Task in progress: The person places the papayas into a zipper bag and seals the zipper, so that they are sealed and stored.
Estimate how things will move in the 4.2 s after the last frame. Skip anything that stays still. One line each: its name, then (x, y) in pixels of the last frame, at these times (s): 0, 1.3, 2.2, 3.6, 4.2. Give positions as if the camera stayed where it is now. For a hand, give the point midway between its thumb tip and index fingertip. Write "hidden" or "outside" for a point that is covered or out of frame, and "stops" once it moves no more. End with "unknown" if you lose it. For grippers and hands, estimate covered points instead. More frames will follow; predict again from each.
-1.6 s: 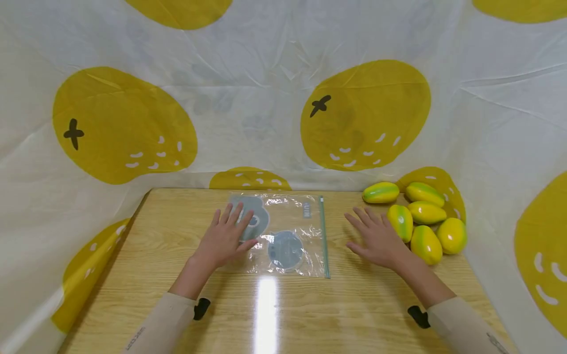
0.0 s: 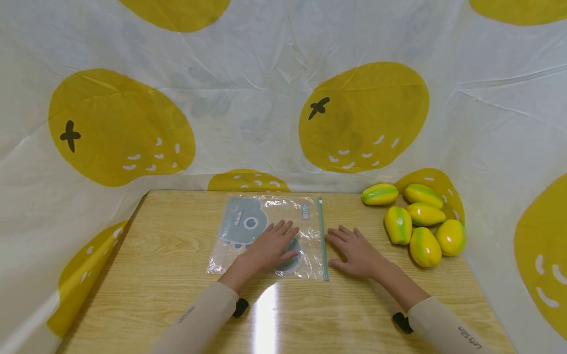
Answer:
left hand: (304, 241) (316, 256) (319, 257) (321, 248) (323, 241)

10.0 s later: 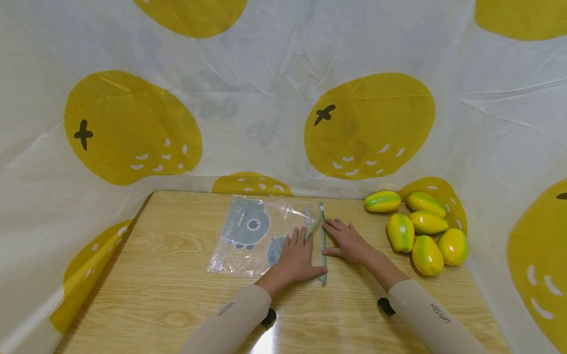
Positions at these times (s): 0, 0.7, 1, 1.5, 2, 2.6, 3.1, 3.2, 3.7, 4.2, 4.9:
left hand: (325, 251) (326, 254) (327, 254) (325, 254) (322, 252) (317, 253) stops
right hand: (329, 238) (329, 238) (329, 238) (329, 239) (328, 240) (328, 240) (327, 240) (327, 240) (327, 241) (337, 238) (387, 221)

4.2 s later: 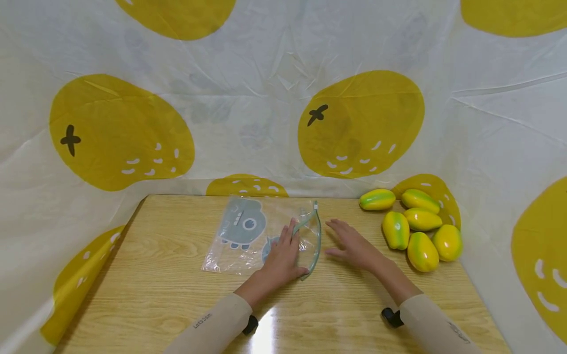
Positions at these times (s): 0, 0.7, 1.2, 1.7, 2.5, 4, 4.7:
yellow-green papaya: (395, 230) (395, 230) (395, 229) (393, 227) (380, 231) (372, 228) (360, 227)
right hand: (333, 237) (382, 220) (398, 216) (397, 217) (384, 227) (378, 227) (366, 226)

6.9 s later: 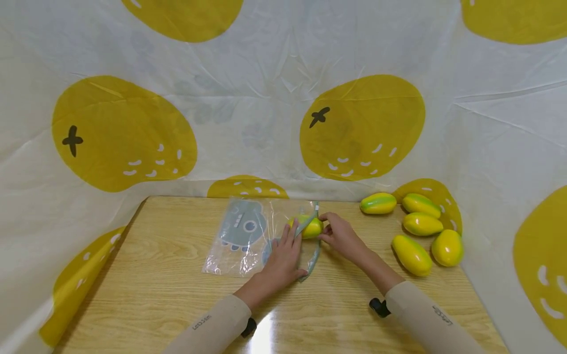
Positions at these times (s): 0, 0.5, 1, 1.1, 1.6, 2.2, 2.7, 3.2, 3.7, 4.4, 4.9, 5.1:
yellow-green papaya: (306, 227) (299, 225) (297, 223) stops
yellow-green papaya: (412, 255) (412, 255) (412, 255) (412, 255) (412, 255) (412, 255) (412, 255) (410, 253) (408, 253) (383, 240) (359, 234) (350, 234)
right hand: (325, 229) (321, 228) (319, 227) (319, 227) (337, 228) (384, 233) (414, 243) (416, 254) (416, 254) (394, 243) (370, 236) (360, 236)

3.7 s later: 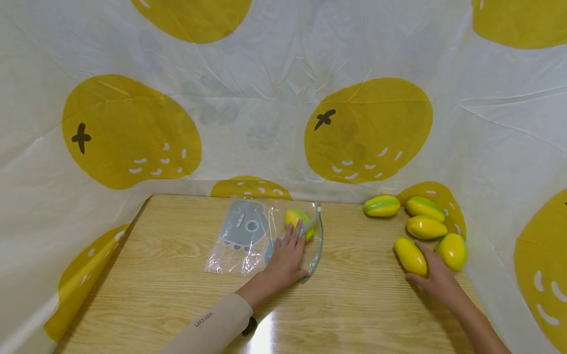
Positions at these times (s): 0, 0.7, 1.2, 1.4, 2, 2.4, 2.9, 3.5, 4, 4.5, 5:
yellow-green papaya: (410, 257) (386, 243) (362, 236) (352, 236) (333, 240) (326, 239) (319, 235) (311, 233) (304, 230) (298, 227) (298, 226)
right hand: (419, 258) (396, 246) (373, 239) (362, 239) (343, 242) (338, 240) (331, 237) (328, 232) (329, 226) (326, 221) (340, 222)

